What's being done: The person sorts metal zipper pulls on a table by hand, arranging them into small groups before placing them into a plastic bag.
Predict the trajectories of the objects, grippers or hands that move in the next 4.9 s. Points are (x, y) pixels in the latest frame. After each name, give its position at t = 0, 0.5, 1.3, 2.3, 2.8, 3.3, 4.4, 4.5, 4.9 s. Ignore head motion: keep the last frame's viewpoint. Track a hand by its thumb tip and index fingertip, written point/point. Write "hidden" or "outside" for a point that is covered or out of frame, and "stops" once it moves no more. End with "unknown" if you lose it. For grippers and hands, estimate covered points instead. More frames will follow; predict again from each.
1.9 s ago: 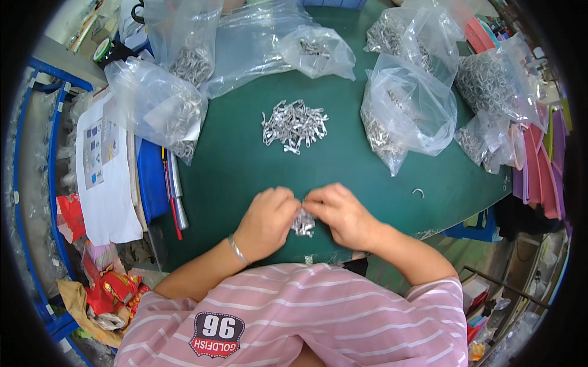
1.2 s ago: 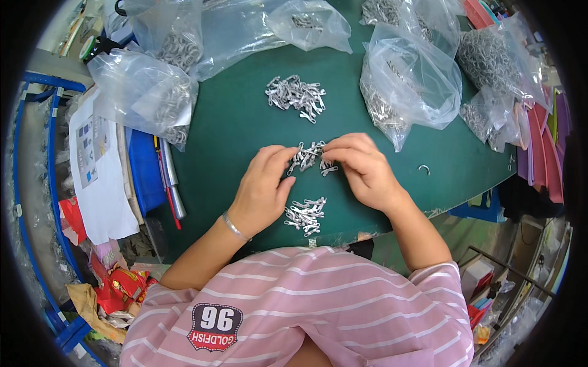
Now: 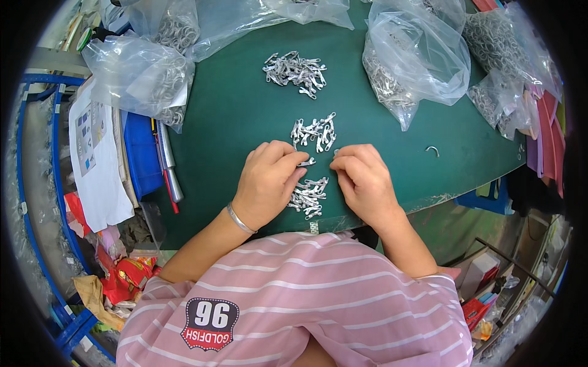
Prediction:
left hand: (297, 167)/(304, 160) (291, 158)/(295, 148) (299, 161)/(304, 157) (298, 151)/(300, 138) (302, 148)/(307, 136) (301, 148)/(300, 141) (289, 148)/(294, 141) (279, 143)/(283, 136) (290, 149)/(298, 143)
right hand: (337, 170)/(336, 166) (314, 158)/(315, 151) (333, 168)/(328, 161) (336, 155)/(337, 151) (340, 150)/(341, 148) (339, 154)/(338, 152) (359, 137)/(358, 136) (349, 145)/(350, 142) (339, 159)/(337, 156)

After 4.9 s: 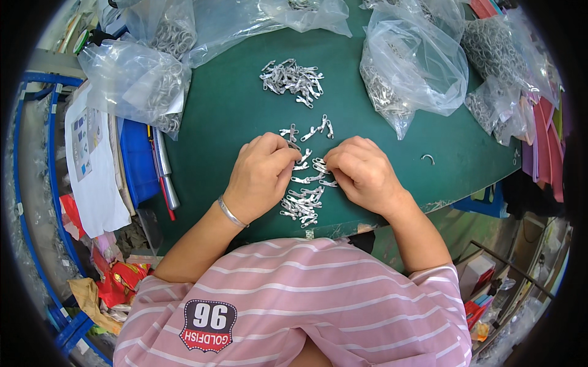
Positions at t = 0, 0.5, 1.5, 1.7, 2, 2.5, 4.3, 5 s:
left hand: (286, 157)/(295, 151) (280, 149)/(284, 140) (282, 156)/(287, 149) (288, 154)/(290, 146) (293, 162)/(290, 159) (276, 149)/(280, 140) (275, 145)/(279, 129) (281, 146)/(281, 143)
right hand: (335, 168)/(333, 165) (318, 150)/(312, 146) (351, 129)/(354, 123) (333, 134)/(337, 128) (339, 145)/(337, 142) (333, 159)/(331, 156) (326, 146)/(316, 143) (298, 148)/(299, 131)

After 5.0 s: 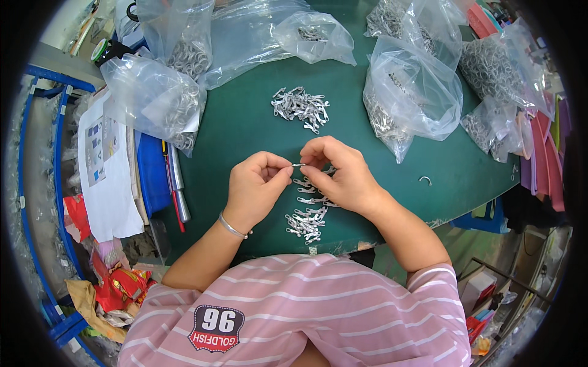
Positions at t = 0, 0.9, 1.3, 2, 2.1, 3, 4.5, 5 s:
tangled metal zipper pulls: (299, 165) (310, 177) (310, 180) (316, 183) (314, 182) hidden hidden hidden
small bunch of metal zipper pulls: hidden hidden hidden hidden hidden hidden (313, 146) (312, 170)
left hand: (289, 167)/(288, 165) (298, 186)/(292, 178) (296, 185)/(297, 177) (302, 191)/(297, 183) (300, 187)/(297, 181) (269, 153)/(268, 137) (292, 154)/(305, 132) (293, 179)/(300, 161)
right hand: (304, 170)/(306, 155) (317, 180)/(323, 164) (320, 185)/(326, 176) (319, 192)/(328, 176) (313, 191)/(314, 177) (327, 125)/(311, 118) (342, 160)/(323, 143) (336, 177)/(327, 165)

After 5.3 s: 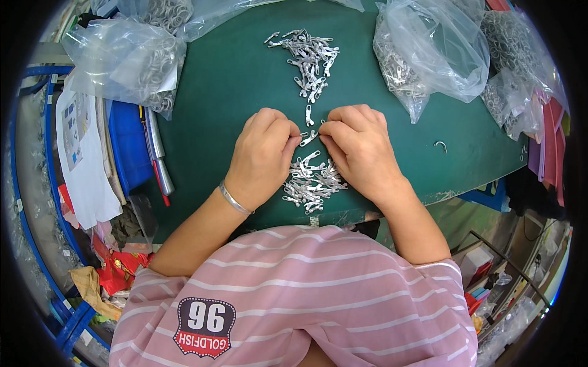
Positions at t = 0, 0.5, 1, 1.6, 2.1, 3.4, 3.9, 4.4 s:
single metal zipper pull: (309, 115) (309, 115) (309, 115) (309, 115) (309, 115) (309, 115) (329, 124) (348, 134)
left hand: (292, 136)/(293, 131) (283, 135)/(288, 130) (294, 142)/(297, 133) (293, 149)/(296, 142) (291, 146)/(290, 139) (281, 135)/(286, 129) (280, 133)/(288, 124) (292, 140)/(295, 130)
right hand: (325, 138)/(323, 129) (324, 148)/(315, 140) (317, 145)/(312, 136) (338, 143)/(332, 137) (344, 145)/(339, 137) (324, 123)/(327, 116) (326, 130)/(320, 127) (360, 138)/(362, 133)

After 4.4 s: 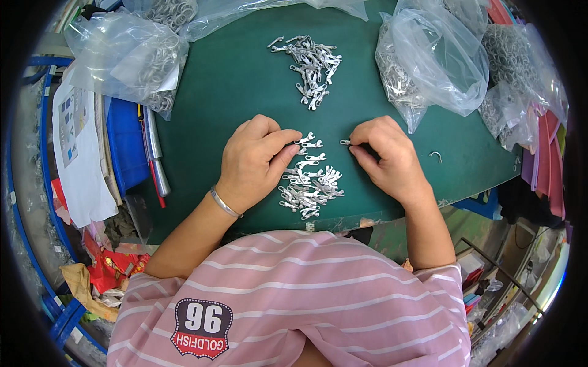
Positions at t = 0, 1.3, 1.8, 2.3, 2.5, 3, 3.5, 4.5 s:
small bunch of metal zipper pulls: (308, 143) (307, 142) (307, 142) (307, 141) (309, 171) hidden hidden hidden
single metal zipper pull: (346, 142) (335, 150) (332, 152) hidden hidden hidden hidden hidden
small bunch of metal zipper pulls: hidden hidden hidden hidden hidden (313, 117) (309, 130) (306, 136)
left hand: (290, 146)/(294, 136) (280, 152)/(282, 147) (281, 159)/(281, 157) (293, 151)/(303, 138) (291, 173)/(303, 163) (294, 126)/(315, 95) (291, 125)/(301, 115) (293, 147)/(297, 144)
right hand: (358, 147)/(360, 142) (345, 158)/(348, 155) (344, 160)/(343, 156) (332, 155)/(326, 151) (331, 173)/(320, 167) (340, 129)/(319, 108) (331, 132)/(326, 121) (327, 140)/(324, 136)

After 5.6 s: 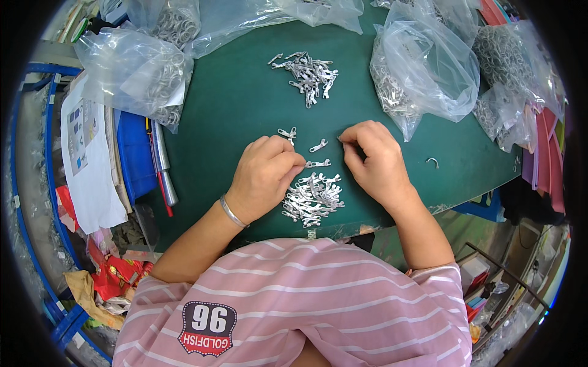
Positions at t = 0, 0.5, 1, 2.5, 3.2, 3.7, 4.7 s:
left hand: (297, 166)/(300, 161) (297, 166)/(299, 161) (297, 165)/(299, 162) (291, 155)/(292, 152) (293, 151)/(296, 134) (296, 152)/(294, 142) (288, 152)/(291, 147)
right hand: (347, 146)/(346, 140) (351, 154)/(345, 146) (348, 150)/(345, 139) (327, 158)/(313, 147) (332, 138)/(332, 132) (338, 142)/(334, 133) (338, 151)/(330, 142)

